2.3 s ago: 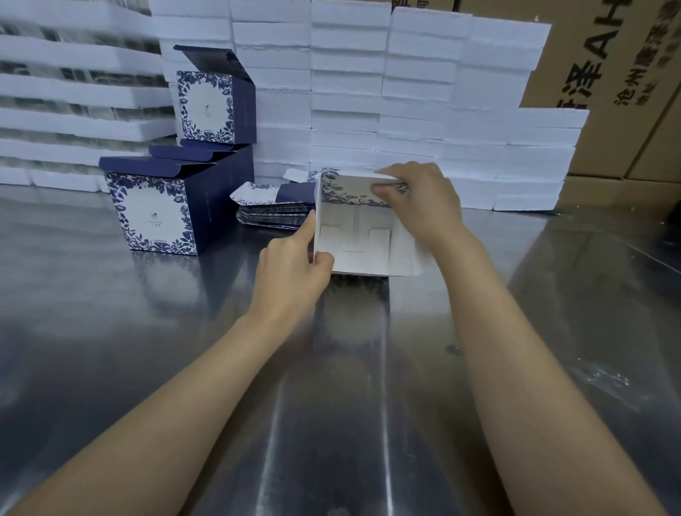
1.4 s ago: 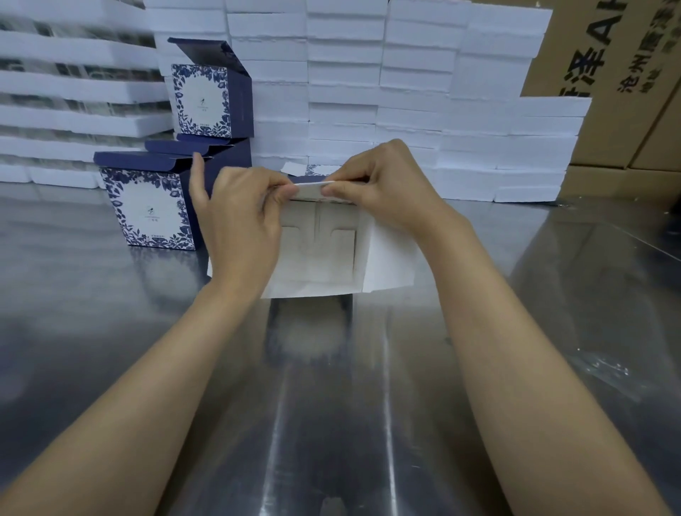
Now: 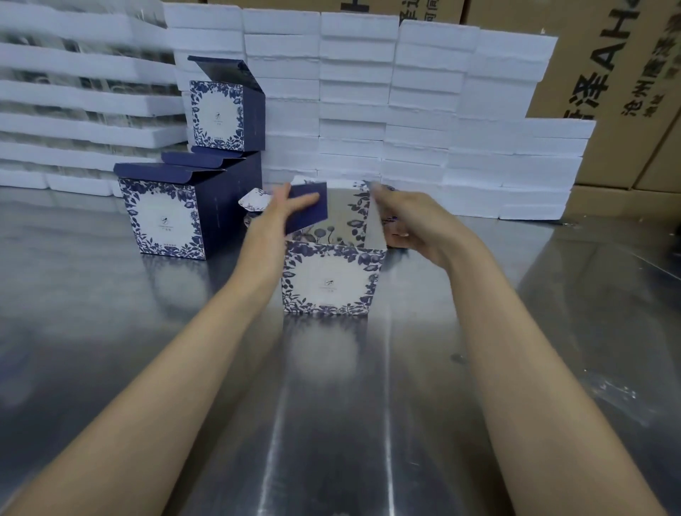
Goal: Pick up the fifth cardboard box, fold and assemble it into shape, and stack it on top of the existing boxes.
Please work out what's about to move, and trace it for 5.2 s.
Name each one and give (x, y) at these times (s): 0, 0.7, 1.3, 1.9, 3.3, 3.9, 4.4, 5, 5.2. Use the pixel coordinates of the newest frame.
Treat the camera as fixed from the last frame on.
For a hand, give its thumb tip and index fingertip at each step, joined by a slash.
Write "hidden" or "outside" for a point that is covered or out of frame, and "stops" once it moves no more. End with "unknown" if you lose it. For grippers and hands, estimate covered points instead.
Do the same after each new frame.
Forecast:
navy floral cardboard box: (332, 255) (333, 269) (341, 258) (344, 265) (341, 264) (343, 251) (340, 255) (353, 289) (350, 288)
left hand: (284, 190)/(326, 193) (284, 209)/(306, 235) (308, 220)/(306, 201) (321, 245)/(327, 224) (315, 215)/(323, 209) (321, 212)/(303, 182) (309, 197)/(304, 193) (318, 220)/(323, 209) (317, 221)/(331, 209)
right hand: (365, 187)/(360, 210) (371, 242)/(354, 228) (372, 233)/(365, 185) (358, 226)/(348, 216) (350, 218)/(356, 203) (349, 195)/(351, 195) (333, 189)/(333, 202) (333, 219)/(347, 236) (335, 221)/(341, 230)

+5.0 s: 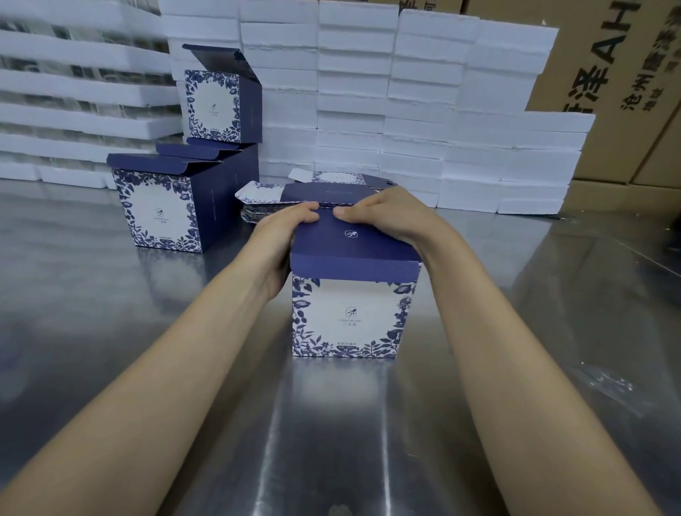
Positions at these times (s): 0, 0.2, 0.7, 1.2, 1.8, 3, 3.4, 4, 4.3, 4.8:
navy floral cardboard box: (351, 282) (349, 281) (360, 281) (362, 279) (358, 278) (360, 261) (354, 249) (354, 249) (348, 250) (346, 250)
left hand: (316, 212)/(322, 201) (316, 213)/(330, 201) (316, 219)/(340, 207) (316, 211)/(327, 193) (324, 198)/(334, 199) (360, 265)/(302, 189) (350, 271)/(302, 208) (333, 232)/(324, 208) (329, 225)/(334, 215) (328, 219)/(335, 215)
right hand: (332, 211)/(345, 229) (334, 213)/(340, 223) (363, 207)/(320, 211) (374, 204)/(356, 203) (355, 206)/(323, 208) (339, 224)/(349, 222) (429, 227)/(399, 208) (362, 223)/(369, 215) (358, 229)/(364, 217) (356, 219)/(358, 216)

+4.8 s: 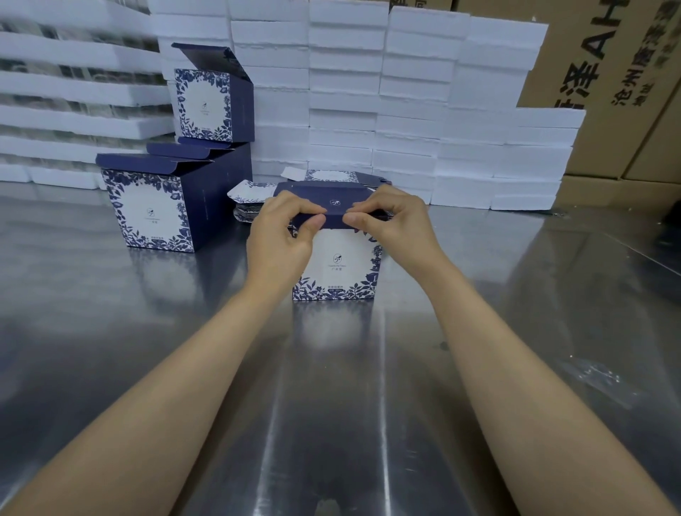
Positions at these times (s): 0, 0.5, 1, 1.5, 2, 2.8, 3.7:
navy floral cardboard box: (336, 247) (337, 241) (332, 252) (308, 255) (312, 251) (314, 229) (179, 101)
left hand: (318, 216)/(324, 213) (298, 222)/(305, 199) (296, 189)/(298, 180) (295, 191)/(296, 194) (275, 170)/(282, 159) (285, 207)/(269, 176) (163, 135)/(155, 109)
right hand: (346, 216)/(348, 213) (349, 234)/(358, 208) (348, 183)/(342, 181) (310, 188)/(306, 189) (351, 176)/(338, 178) (342, 209)/(347, 188) (214, 187)/(204, 148)

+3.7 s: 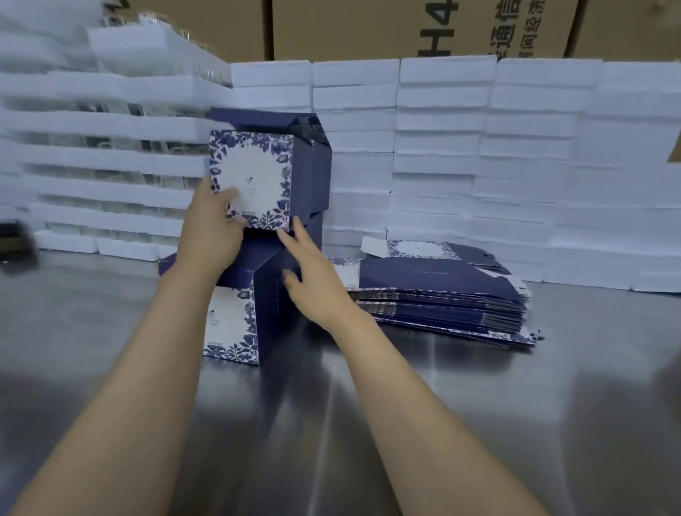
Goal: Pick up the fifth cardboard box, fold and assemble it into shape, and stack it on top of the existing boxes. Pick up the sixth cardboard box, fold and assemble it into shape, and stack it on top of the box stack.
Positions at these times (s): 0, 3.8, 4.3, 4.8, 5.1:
navy floral cardboard box: (261, 173) (282, 181) stops
navy floral cardboard box: (420, 270) (448, 369) (486, 397) (495, 392) (481, 370)
right hand: (290, 273)/(282, 226) (554, 385)/(526, 340) (573, 394)/(605, 334) (610, 360)/(571, 339) (618, 358)/(556, 355)

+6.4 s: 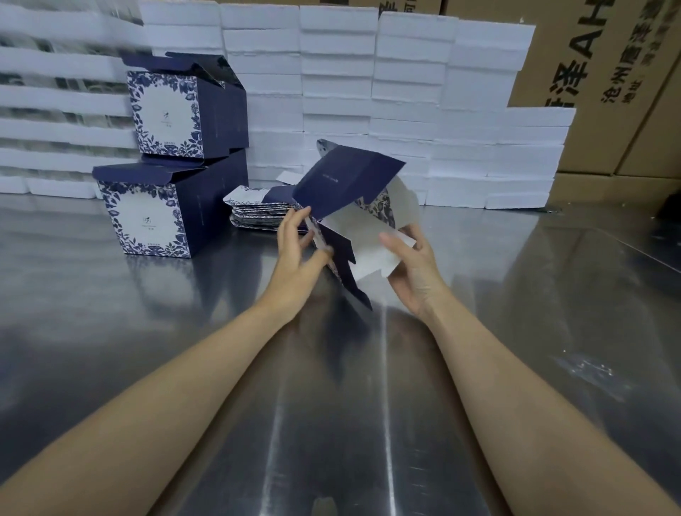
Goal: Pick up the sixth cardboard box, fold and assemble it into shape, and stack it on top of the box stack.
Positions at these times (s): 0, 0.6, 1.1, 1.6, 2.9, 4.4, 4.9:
navy floral cardboard box: (351, 218) (346, 216) (347, 230) (352, 243) (331, 219) (341, 210) (347, 220)
left hand: (334, 246)/(312, 206) (288, 218)/(300, 233) (286, 221)/(292, 220) (301, 230)/(285, 192) (283, 221)/(285, 215) (312, 228)/(293, 193) (315, 241)/(253, 189)
right hand: (371, 236)/(383, 223) (418, 222)/(415, 217) (423, 230)/(433, 209) (388, 245)/(426, 220) (378, 234)/(378, 229) (381, 228)/(407, 188) (388, 250)/(392, 192)

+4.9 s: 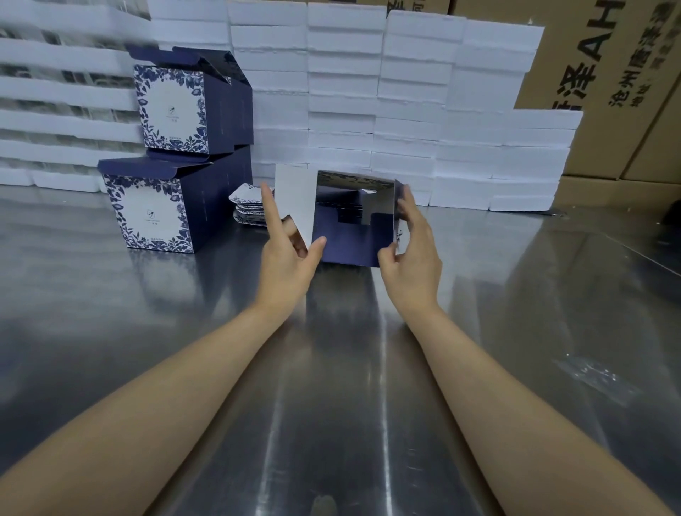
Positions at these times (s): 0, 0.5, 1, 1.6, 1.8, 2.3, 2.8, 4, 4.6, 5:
navy floral cardboard box: (351, 218) (357, 230) (362, 231) (370, 229) (366, 226) (367, 228) (367, 225) (374, 220) (364, 219) (354, 189)
left hand: (318, 239)/(258, 185) (316, 247)/(318, 197) (307, 244)/(304, 234) (324, 251)/(331, 201) (339, 253)/(347, 219) (334, 253)/(344, 223) (323, 253)/(336, 216) (334, 250)/(348, 219) (337, 239)/(305, 183) (315, 240)/(315, 187)
right hand: (392, 250)/(397, 192) (384, 246)/(393, 195) (378, 245)/(399, 219) (410, 231)/(408, 191) (402, 233)/(404, 190) (394, 234)/(416, 206) (387, 227)/(393, 216) (390, 226)/(416, 216) (422, 226)/(417, 219) (410, 222)/(399, 215)

